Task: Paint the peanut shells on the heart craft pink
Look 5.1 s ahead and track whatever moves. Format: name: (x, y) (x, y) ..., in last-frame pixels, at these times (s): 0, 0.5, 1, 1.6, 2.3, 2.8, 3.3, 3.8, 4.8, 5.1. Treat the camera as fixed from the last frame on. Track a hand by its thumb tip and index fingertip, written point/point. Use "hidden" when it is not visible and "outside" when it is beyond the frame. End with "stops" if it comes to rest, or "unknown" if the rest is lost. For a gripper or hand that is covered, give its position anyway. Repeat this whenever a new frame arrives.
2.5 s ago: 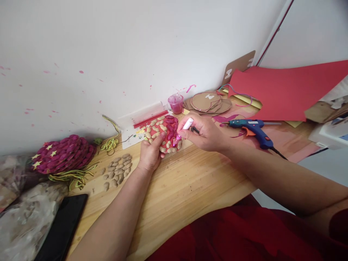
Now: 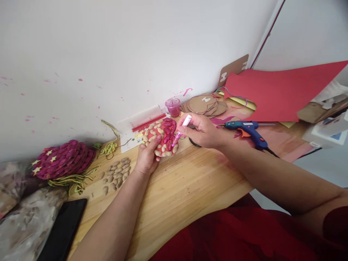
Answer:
white and pink paintbrush: (181, 131) (183, 128) (183, 126) (183, 126) (183, 128) (184, 128) (182, 130) (183, 128) (174, 98) (173, 100)
left hand: (163, 136)/(161, 140) (163, 136)/(160, 142) (163, 136)/(160, 141) (165, 137)/(160, 144) (165, 138)/(160, 143) (169, 140)/(165, 145) (169, 140)/(164, 145) (166, 137)/(162, 146) (161, 134)/(163, 132) (162, 134)/(164, 133)
right hand: (178, 129)/(180, 128) (178, 127)/(180, 127) (177, 126)/(180, 126) (178, 125)/(181, 125) (178, 126)/(181, 128) (178, 127)/(182, 130) (176, 129)/(181, 130) (178, 124)/(182, 125) (173, 96)/(174, 97) (172, 99)/(173, 100)

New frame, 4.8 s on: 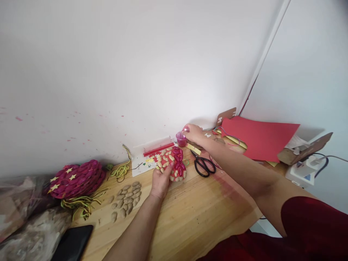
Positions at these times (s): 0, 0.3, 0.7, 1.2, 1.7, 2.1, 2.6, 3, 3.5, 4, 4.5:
white and pink paintbrush: (183, 133) (183, 134) (184, 134) (183, 133) (182, 133) (182, 132) (184, 133) (184, 133) (196, 129) (192, 151) (194, 152)
left hand: (175, 163)/(174, 161) (175, 163)/(174, 161) (175, 163)/(175, 160) (175, 165)/(175, 166) (177, 164)/(177, 165) (179, 163)/(174, 162) (178, 162)/(172, 161) (179, 162)/(172, 160) (174, 161)/(169, 160) (170, 160)/(166, 157) (173, 160)/(169, 157)
right hand: (183, 131)/(183, 131) (182, 133)/(182, 133) (181, 134)/(184, 136) (179, 132)/(182, 134) (179, 132)/(182, 135) (179, 132)/(182, 135) (180, 131)/(182, 135) (180, 132)/(182, 135) (195, 121)/(194, 129) (191, 146)/(194, 148) (193, 148)/(194, 151)

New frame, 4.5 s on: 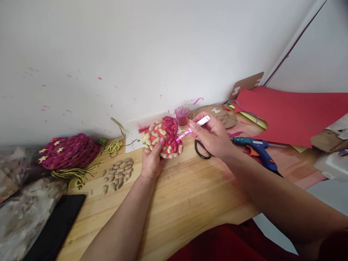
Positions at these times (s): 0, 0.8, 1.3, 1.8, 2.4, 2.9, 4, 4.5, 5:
white and pink paintbrush: (193, 128) (196, 126) (194, 130) (192, 131) (191, 133) (190, 132) (192, 131) (190, 133) (188, 138)
left hand: (166, 137)/(164, 134) (168, 139)/(167, 143) (165, 137)/(163, 140) (165, 137)/(163, 141) (166, 138)/(163, 142) (167, 138)/(164, 143) (166, 138)/(164, 143) (166, 138)/(164, 142) (162, 137)/(161, 141)
right hand: (190, 122)/(194, 127) (194, 120)/(197, 123) (190, 123)/(194, 128) (188, 126)/(192, 130) (186, 130)/(189, 132) (184, 130)/(189, 132) (186, 129)/(190, 131) (184, 132)/(189, 134) (183, 138)/(188, 139)

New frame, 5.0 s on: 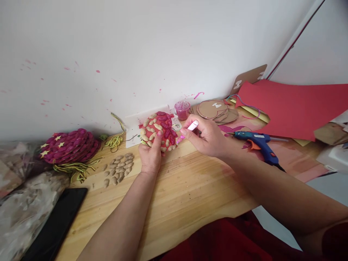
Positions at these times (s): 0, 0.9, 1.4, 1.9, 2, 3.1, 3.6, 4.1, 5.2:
white and pink paintbrush: (188, 131) (186, 132) (186, 135) (188, 126) (190, 124) (191, 122) (191, 120) (195, 120) (190, 122)
left hand: (162, 131)/(161, 135) (166, 133)/(165, 137) (167, 134)/(162, 136) (163, 130)/(162, 136) (162, 130)/(161, 137) (159, 129)/(157, 133) (159, 129)/(159, 134) (155, 127)/(157, 132) (161, 128)/(158, 129)
right hand: (182, 131)/(188, 132) (181, 132)/(185, 133) (181, 134)/(185, 134) (184, 125)/(188, 127) (185, 123)/(189, 125) (190, 115)/(194, 117) (189, 115)/(192, 118) (196, 111)/(198, 117) (185, 117)/(190, 120)

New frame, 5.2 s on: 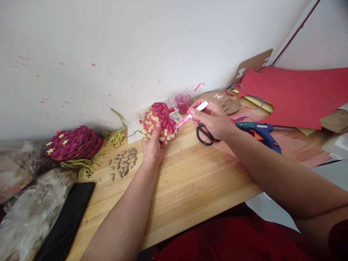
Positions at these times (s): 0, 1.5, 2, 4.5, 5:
white and pink paintbrush: (192, 115) (198, 104) (181, 92) (179, 102) (179, 102)
right hand: (187, 110)/(191, 112) (199, 97)/(203, 100) (181, 97)/(182, 94) unknown

